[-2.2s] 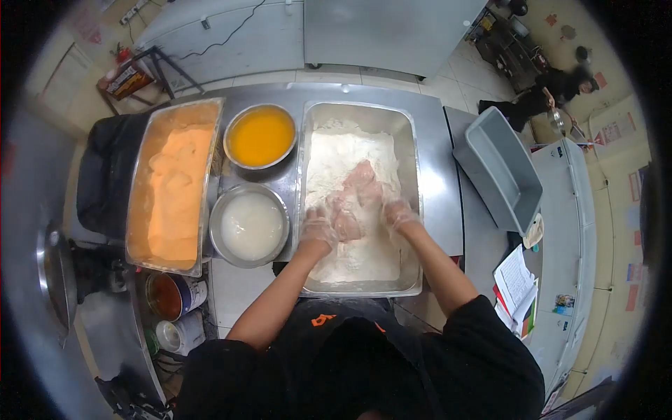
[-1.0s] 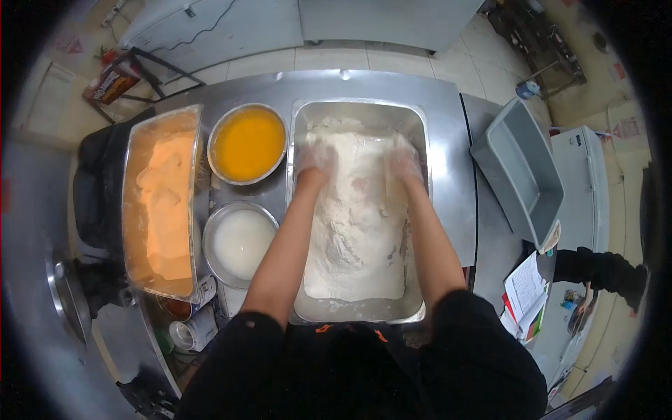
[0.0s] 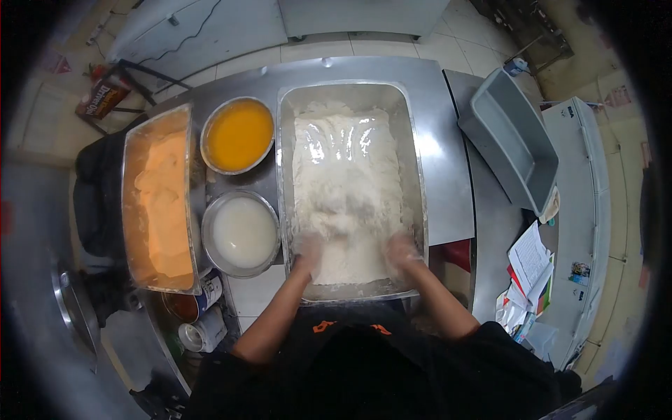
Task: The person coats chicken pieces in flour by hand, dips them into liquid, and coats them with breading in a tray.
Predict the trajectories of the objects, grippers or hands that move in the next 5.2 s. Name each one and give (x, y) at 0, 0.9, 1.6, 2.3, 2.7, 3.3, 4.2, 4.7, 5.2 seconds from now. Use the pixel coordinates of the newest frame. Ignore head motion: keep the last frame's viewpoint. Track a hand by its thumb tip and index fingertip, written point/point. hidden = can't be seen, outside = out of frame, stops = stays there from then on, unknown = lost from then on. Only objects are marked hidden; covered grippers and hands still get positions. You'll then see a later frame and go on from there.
raw chicken piece: (336, 222) (330, 186) (330, 186) (330, 186) (330, 186) hidden hidden hidden hidden
raw chicken piece: hidden hidden (356, 269) (348, 256) hidden hidden hidden hidden hidden
left hand: (333, 238)/(334, 236) (333, 224)/(334, 202) (329, 267)/(332, 247) (331, 261)/(326, 253) (333, 241)/(329, 229) (329, 199)/(313, 173) (334, 246)/(328, 229) (349, 259)/(328, 226) (336, 216)/(338, 196)
right hand: (385, 240)/(384, 241) (369, 208)/(360, 186) (382, 277)/(377, 268) (384, 259)/(378, 249) (368, 233)/(364, 223) (362, 198)/(358, 167) (367, 243)/(369, 233) (379, 262)/(382, 258) (375, 221)/(375, 215)

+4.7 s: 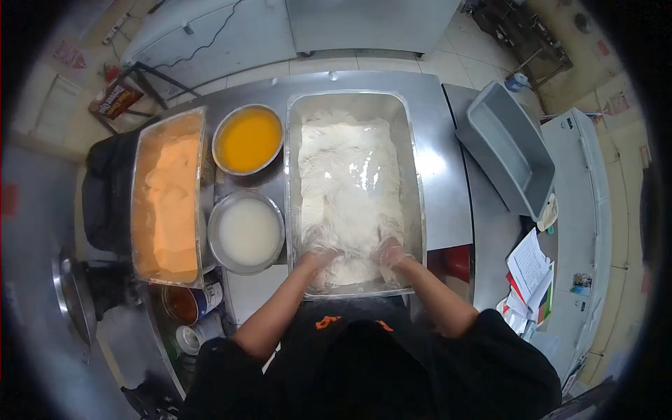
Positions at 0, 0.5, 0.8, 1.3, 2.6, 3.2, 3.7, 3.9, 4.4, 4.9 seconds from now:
left hand: (349, 257)/(330, 227) (338, 214)/(341, 196) (339, 180)/(345, 171) (328, 201)/(335, 181) (350, 259)/(343, 258) (338, 224)/(317, 210) (319, 145)/(322, 146) (337, 152)/(331, 141) (331, 232)/(332, 223) (334, 219)/(341, 229)
right hand: (378, 263)/(381, 261) (375, 222)/(375, 216) (376, 195)/(379, 195) (359, 215)/(354, 188) (373, 265)/(376, 262) (373, 222)/(381, 221) (371, 141)/(376, 140) (347, 159)/(353, 153) (368, 227)/(375, 216) (362, 237)/(356, 234)

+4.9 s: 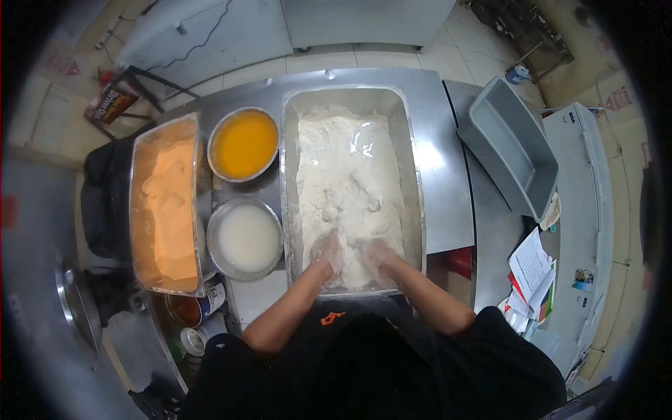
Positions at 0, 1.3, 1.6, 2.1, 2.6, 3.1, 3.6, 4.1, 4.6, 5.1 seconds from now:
left hand: (333, 227)/(340, 235) (341, 215)/(317, 185) (351, 212)/(330, 195) (331, 261)/(337, 242) (329, 257)/(333, 231) (336, 259)/(338, 244) (327, 262)/(335, 256) (345, 201)/(324, 191) (334, 208)/(326, 193) (334, 242)/(329, 228)
right hand: (362, 243)/(356, 239) (374, 218)/(374, 204) (371, 211)/(378, 192) (373, 265)/(377, 261) (364, 254)/(367, 252) (367, 259)/(365, 254) (373, 270)/(370, 263) (374, 198)/(378, 189) (360, 207)/(356, 193) (369, 253)/(364, 237)

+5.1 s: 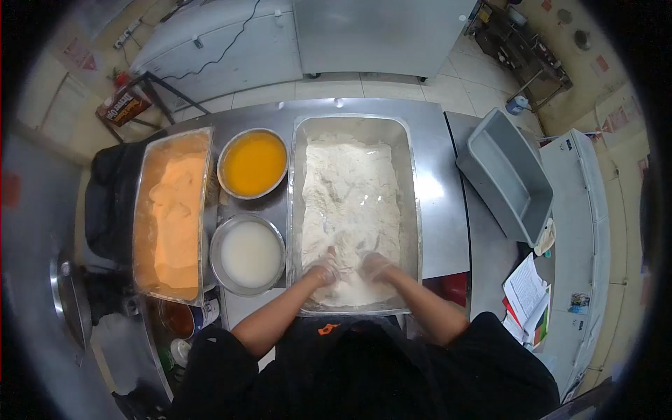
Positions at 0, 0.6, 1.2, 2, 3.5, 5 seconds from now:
left hand: (334, 263)/(330, 249) (338, 287)/(330, 278) (350, 188)/(348, 171) (339, 231)/(333, 205) (164, 250)/(167, 240) (181, 272)/(187, 270)
right hand: (368, 275)/(363, 260) (366, 288)/(371, 280) (360, 220)/(360, 208) (378, 246)/(374, 233) (177, 243)/(180, 233) (178, 265)/(185, 261)

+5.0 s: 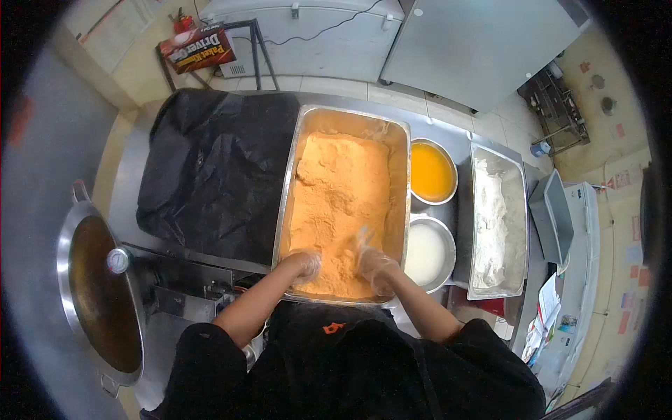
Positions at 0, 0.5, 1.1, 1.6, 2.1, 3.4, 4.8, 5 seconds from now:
left hand: (311, 270)/(315, 267) (319, 268)/(321, 251) (309, 261)/(314, 248) (307, 268)/(308, 265) (316, 250)/(314, 250) (317, 237)/(322, 229) (321, 238)/(318, 228) (319, 239)/(317, 222)
right hand: (359, 265)/(359, 260) (357, 263)/(357, 260) (361, 264)/(359, 251) (356, 272)/(353, 264) (356, 245)/(355, 238) (365, 240)/(365, 234) (358, 238)/(361, 236) (361, 234)/(367, 230)

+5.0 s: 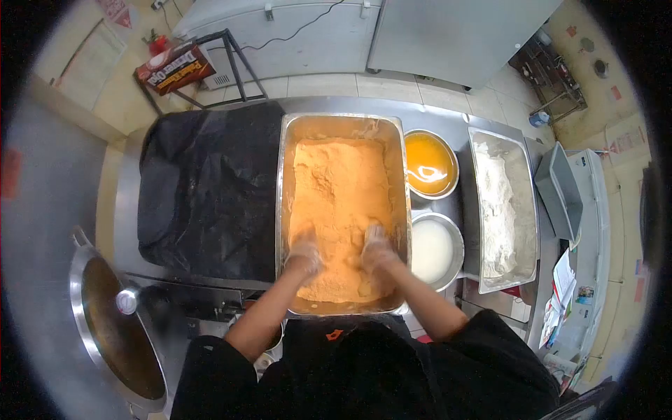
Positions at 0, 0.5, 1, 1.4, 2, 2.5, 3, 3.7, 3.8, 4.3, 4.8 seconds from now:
orange breaded chicken piece: hidden (337, 232) (328, 274) (328, 274) (328, 274) (328, 274) (345, 257) (347, 221) (347, 221) (347, 221) (363, 221)
orange breaded chicken piece: (366, 287) (366, 287) (366, 287) (366, 287) (366, 287) (366, 287) (358, 278) (342, 263) (341, 265) (335, 275) (335, 275)
left hand: (320, 251)/(316, 235) (337, 183)/(338, 159) (321, 207)/(321, 200) (325, 234)/(323, 228) (316, 250)/(318, 244) (313, 244)/(320, 228) (323, 260)/(307, 257) (327, 267)/(329, 271) (322, 243)/(323, 238) (313, 249)/(315, 241) (338, 258)/(326, 235)
right hand: (362, 243)/(369, 237) (356, 217)/(358, 202) (353, 204)/(349, 189) (363, 234)/(360, 214) (366, 254)/(364, 248) (377, 260)/(378, 251) (372, 255)/(371, 247) (368, 265)/(370, 262) (375, 229)/(372, 225) (373, 242)/(369, 233) (369, 218)/(369, 209)

